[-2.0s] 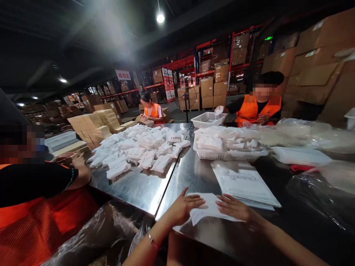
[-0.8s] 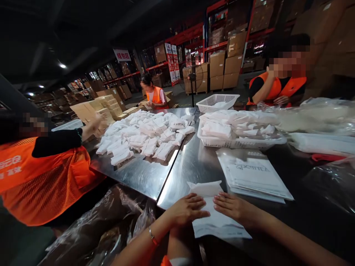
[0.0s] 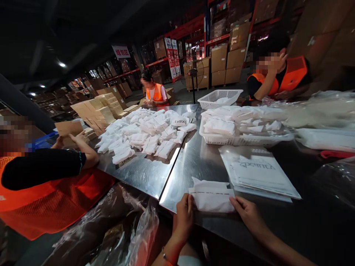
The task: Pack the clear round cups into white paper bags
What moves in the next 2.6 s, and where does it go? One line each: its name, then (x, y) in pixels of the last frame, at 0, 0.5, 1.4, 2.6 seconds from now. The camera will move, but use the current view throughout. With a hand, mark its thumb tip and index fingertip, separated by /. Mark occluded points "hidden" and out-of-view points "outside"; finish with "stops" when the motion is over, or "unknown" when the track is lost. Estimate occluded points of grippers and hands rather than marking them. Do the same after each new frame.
white paper bag: (212, 197) (213, 202) (213, 196) (204, 189)
left hand: (190, 194)/(193, 205) (189, 195)/(192, 204) (192, 190)/(196, 177) (189, 178)/(197, 179)
right hand: (229, 196)/(232, 208) (231, 198)/(236, 211) (225, 190)/(219, 179) unknown

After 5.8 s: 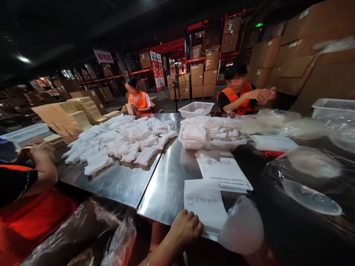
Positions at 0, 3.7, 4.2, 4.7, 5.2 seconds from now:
white paper bag: (204, 205) (178, 187) (193, 195) (197, 218) (195, 214)
left hand: (200, 225)/(196, 229) (175, 197)/(167, 188) (179, 214)/(180, 199) (178, 245)/(184, 214) (182, 220)/(188, 212)

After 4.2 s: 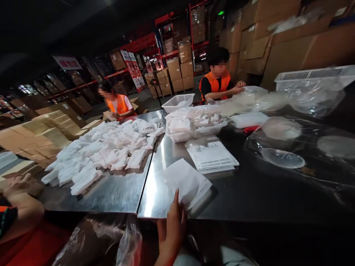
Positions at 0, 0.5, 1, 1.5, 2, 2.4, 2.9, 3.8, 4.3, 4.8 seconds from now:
white paper bag: (186, 183) (194, 201) (195, 200) (189, 198) (189, 196) (189, 196) (190, 197) (188, 197) (189, 196) (187, 193)
left hand: (179, 204)/(177, 190) (182, 233)/(183, 203) (182, 209)/(187, 200) unknown

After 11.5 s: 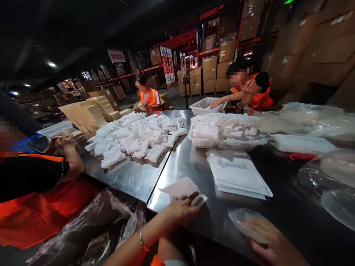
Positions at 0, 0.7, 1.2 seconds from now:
white paper bag: (183, 192) (219, 186) (193, 187)
left hand: (190, 219)/(200, 216) (201, 192)/(218, 199) (190, 199)/(191, 200)
right hand: (252, 233)/(243, 223) (242, 224)/(239, 217) unknown

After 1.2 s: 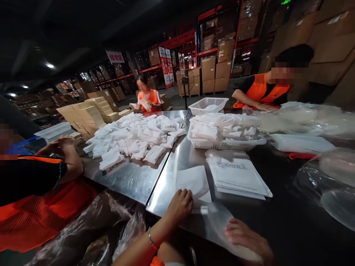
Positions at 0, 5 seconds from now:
left hand: (190, 200)/(191, 201) (176, 191)/(189, 184)

